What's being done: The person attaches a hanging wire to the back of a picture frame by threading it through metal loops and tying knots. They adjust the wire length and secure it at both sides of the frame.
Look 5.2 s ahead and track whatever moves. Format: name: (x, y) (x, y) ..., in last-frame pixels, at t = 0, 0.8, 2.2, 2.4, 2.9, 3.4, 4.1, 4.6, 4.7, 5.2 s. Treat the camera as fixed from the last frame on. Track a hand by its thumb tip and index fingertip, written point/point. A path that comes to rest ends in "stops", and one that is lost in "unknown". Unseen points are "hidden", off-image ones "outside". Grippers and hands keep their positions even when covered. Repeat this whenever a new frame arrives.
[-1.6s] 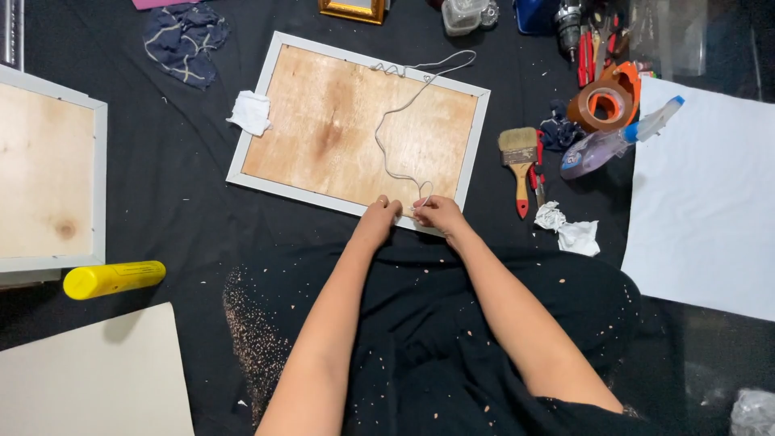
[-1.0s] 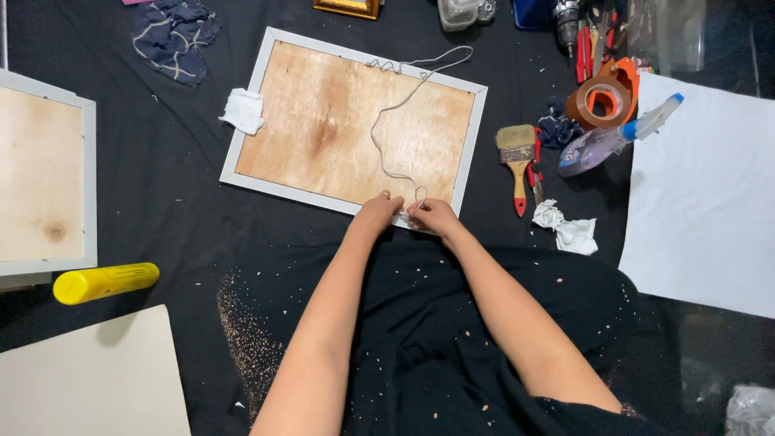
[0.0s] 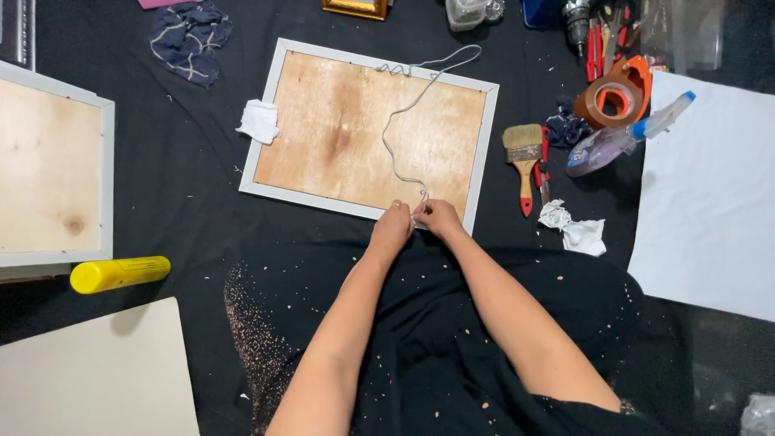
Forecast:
gray hanging wire: (385, 130) (387, 132) (438, 130) (440, 123) (449, 121) (442, 127) (445, 141) (444, 140) stops
left hand: (409, 220)/(404, 217) (407, 224)/(403, 218) (399, 216)/(406, 195) (419, 227)/(416, 220) (426, 207)/(420, 205) (424, 210)/(423, 209) (427, 217)/(428, 217) (422, 212)/(422, 212) stops
right hand: (413, 218)/(416, 213) (417, 216)/(420, 214) (419, 196)/(413, 189) (421, 186)/(415, 181) (456, 165)/(451, 160) (459, 155)/(451, 151) (488, 177)/(516, 175) (428, 213)/(439, 204) (429, 213)/(433, 215) (425, 199)/(424, 200)

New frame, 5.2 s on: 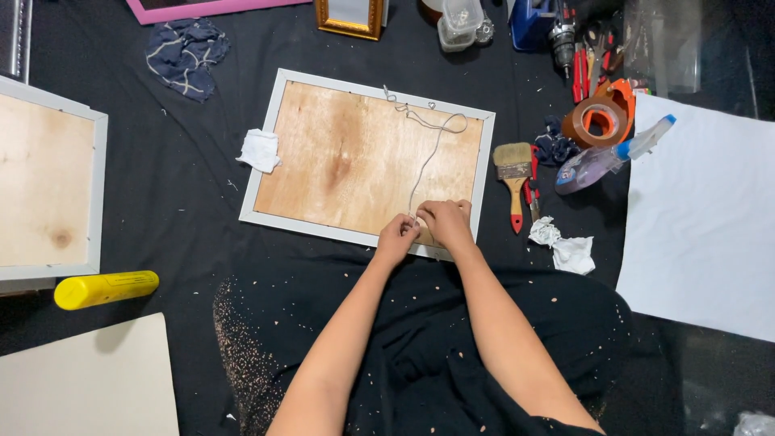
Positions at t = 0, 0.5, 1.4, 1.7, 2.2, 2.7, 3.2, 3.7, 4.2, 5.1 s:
left hand: (418, 228)/(416, 226) (415, 221)/(417, 223) (414, 225)/(413, 221) (419, 226)/(417, 223) (419, 222)/(415, 221) (412, 224)/(408, 221) (403, 227)/(402, 225) (401, 232)/(399, 225) (401, 234)/(399, 228) (397, 228)/(399, 224)
right hand: (418, 213)/(418, 214) (430, 202)/(433, 202) (411, 218)/(416, 224) (418, 204)/(419, 204) (432, 196)/(430, 195) (431, 221)/(429, 220) (449, 227)/(451, 223) (426, 233)/(423, 229) (404, 234)/(408, 231) (402, 233)/(401, 230)

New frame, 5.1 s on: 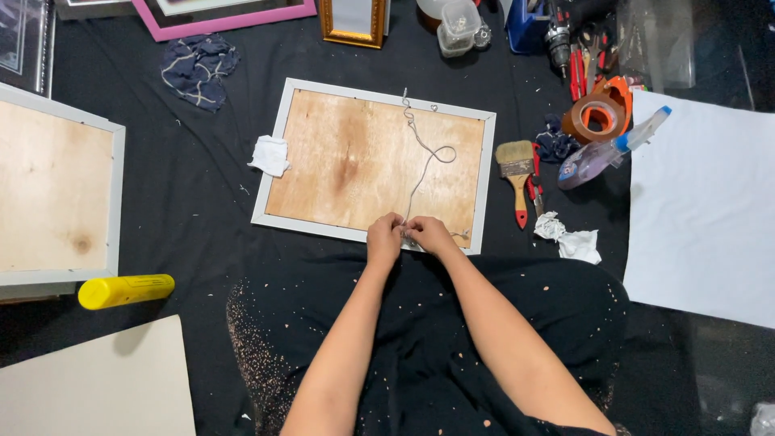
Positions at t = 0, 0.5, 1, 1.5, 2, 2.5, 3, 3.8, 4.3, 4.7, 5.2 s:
right hand: (406, 233)/(404, 230) (404, 241)/(406, 236) (420, 220)/(425, 228) (407, 244)/(415, 230) (407, 236)/(410, 235) (405, 233)/(406, 233) (408, 230)/(410, 224) (401, 232)/(399, 230) (398, 247)/(404, 234) (408, 232)/(407, 230) (405, 230)/(408, 232)

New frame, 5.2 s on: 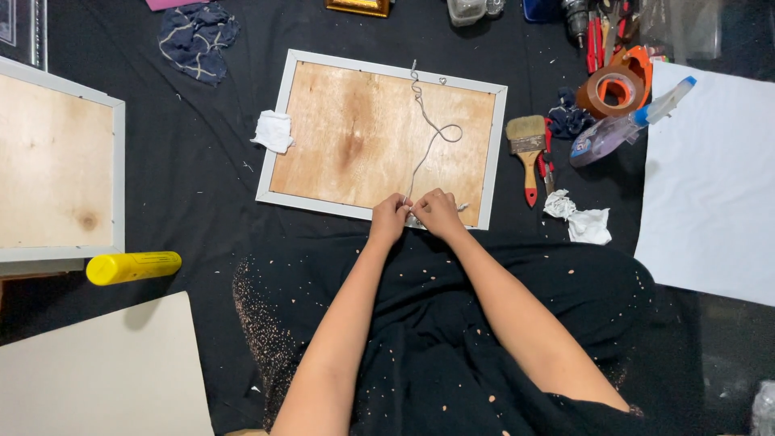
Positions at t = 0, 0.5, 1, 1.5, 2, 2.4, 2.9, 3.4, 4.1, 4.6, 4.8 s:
right hand: (411, 209)/(414, 211) (415, 204)/(417, 207) (471, 191)/(474, 193) (415, 207)/(417, 205) (413, 209)/(415, 203) (412, 218)/(412, 213) (414, 213)/(416, 212) (424, 203)/(427, 209) (437, 192)/(436, 188) (413, 207)/(413, 204) (416, 208)/(419, 199)

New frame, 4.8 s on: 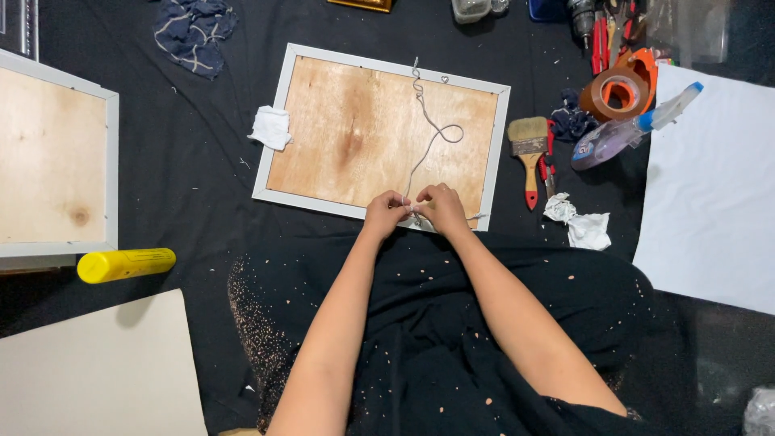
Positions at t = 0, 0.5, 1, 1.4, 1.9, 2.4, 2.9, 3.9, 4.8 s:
right hand: (415, 208)/(419, 200) (409, 209)/(410, 208) (410, 217)/(412, 213) (413, 213)/(416, 210) (447, 188)/(453, 198) (414, 210)/(416, 204) (415, 206)/(418, 201) (405, 224)/(415, 214) (417, 210)/(425, 213)

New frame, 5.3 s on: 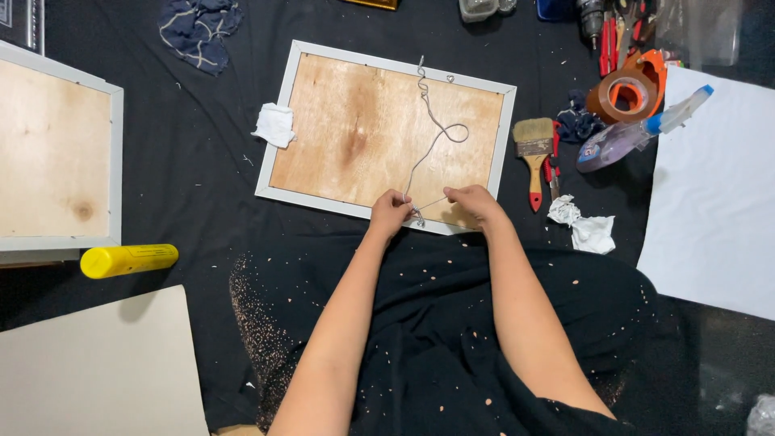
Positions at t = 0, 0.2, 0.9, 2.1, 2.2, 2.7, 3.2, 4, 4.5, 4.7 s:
right hand: (442, 190)/(448, 199) (461, 183)/(472, 192) (419, 209)/(425, 208) (408, 227)/(417, 217) (415, 221)/(419, 214) (424, 209)/(422, 208) (446, 205)/(448, 204) (415, 217)/(418, 216) (420, 210)/(423, 206) (418, 211)/(422, 208)

